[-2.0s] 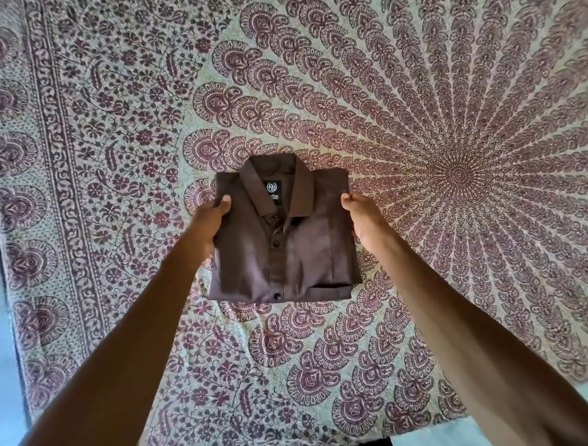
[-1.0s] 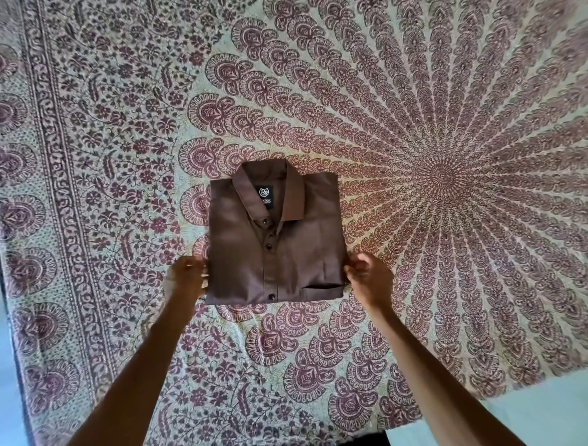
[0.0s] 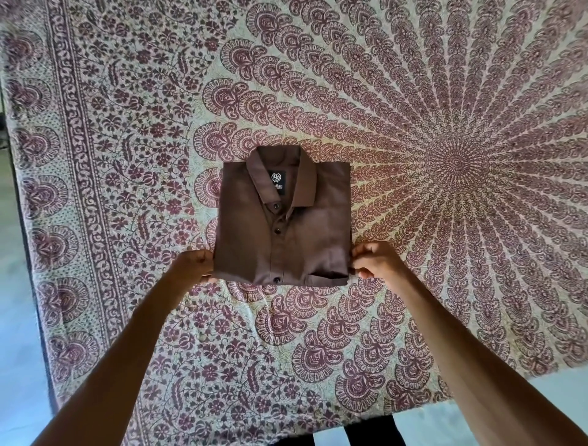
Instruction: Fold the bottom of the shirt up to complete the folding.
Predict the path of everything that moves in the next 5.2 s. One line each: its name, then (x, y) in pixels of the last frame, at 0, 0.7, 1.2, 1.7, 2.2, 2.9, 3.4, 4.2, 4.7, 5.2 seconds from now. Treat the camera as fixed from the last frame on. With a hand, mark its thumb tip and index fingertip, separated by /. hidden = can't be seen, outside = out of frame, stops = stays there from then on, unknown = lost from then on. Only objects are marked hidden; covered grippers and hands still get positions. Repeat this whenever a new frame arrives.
left hand: (216, 264)/(219, 267) (241, 255)/(233, 249) (229, 255)/(225, 251) (217, 251)/(218, 251) (216, 265)/(217, 260) (214, 258)/(221, 253) (218, 274)/(223, 271) (225, 165)/(218, 166) (209, 196)/(208, 200) (219, 263)/(222, 267)
right hand: (355, 269)/(353, 261) (349, 264)/(344, 259) (348, 262)/(344, 259) (352, 267)/(345, 264) (345, 264)/(342, 261) (339, 269)/(335, 269) (343, 264)/(340, 264) (350, 169)/(352, 189) (363, 212)/(357, 220) (350, 277)/(344, 270)

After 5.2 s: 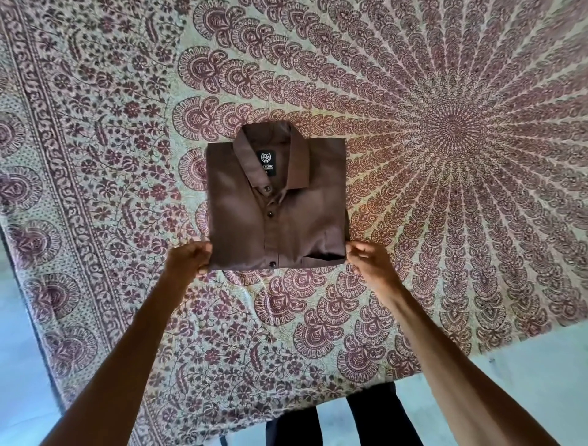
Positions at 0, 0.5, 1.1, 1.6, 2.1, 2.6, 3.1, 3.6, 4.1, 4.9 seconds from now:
left hand: (212, 248)/(215, 252) (209, 247)/(210, 247) (216, 243)/(212, 245) (219, 249)/(217, 249) (211, 255)/(218, 262) (223, 251)/(220, 257) (220, 242)/(217, 241) (209, 219)/(213, 228) (214, 176)/(211, 179) (205, 143)/(209, 163)
right hand: (348, 253)/(341, 247) (355, 235)/(355, 236) (358, 228)/(360, 232) (357, 229)/(354, 233) (365, 245)/(358, 254) (354, 241)/(356, 244) (352, 228)/(352, 230) (360, 207)/(359, 218) (349, 157)/(349, 171) (350, 132)/(353, 144)

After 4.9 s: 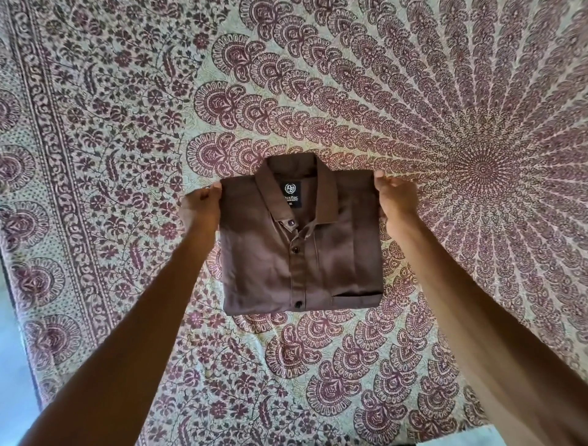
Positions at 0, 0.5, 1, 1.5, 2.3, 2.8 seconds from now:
folded brown shirt: (301, 240) (300, 236) (297, 240) (298, 239) (221, 419) outside
left hand: (219, 182)/(222, 201) (213, 173)/(209, 175) (275, 241)/(256, 211) (243, 235)/(226, 248) (145, 415)/(143, 404) outside
right hand: (373, 173)/(376, 187) (374, 169)/(373, 182) (336, 225)/(355, 199) (343, 232)/(363, 235) (271, 404)/(282, 379) outside

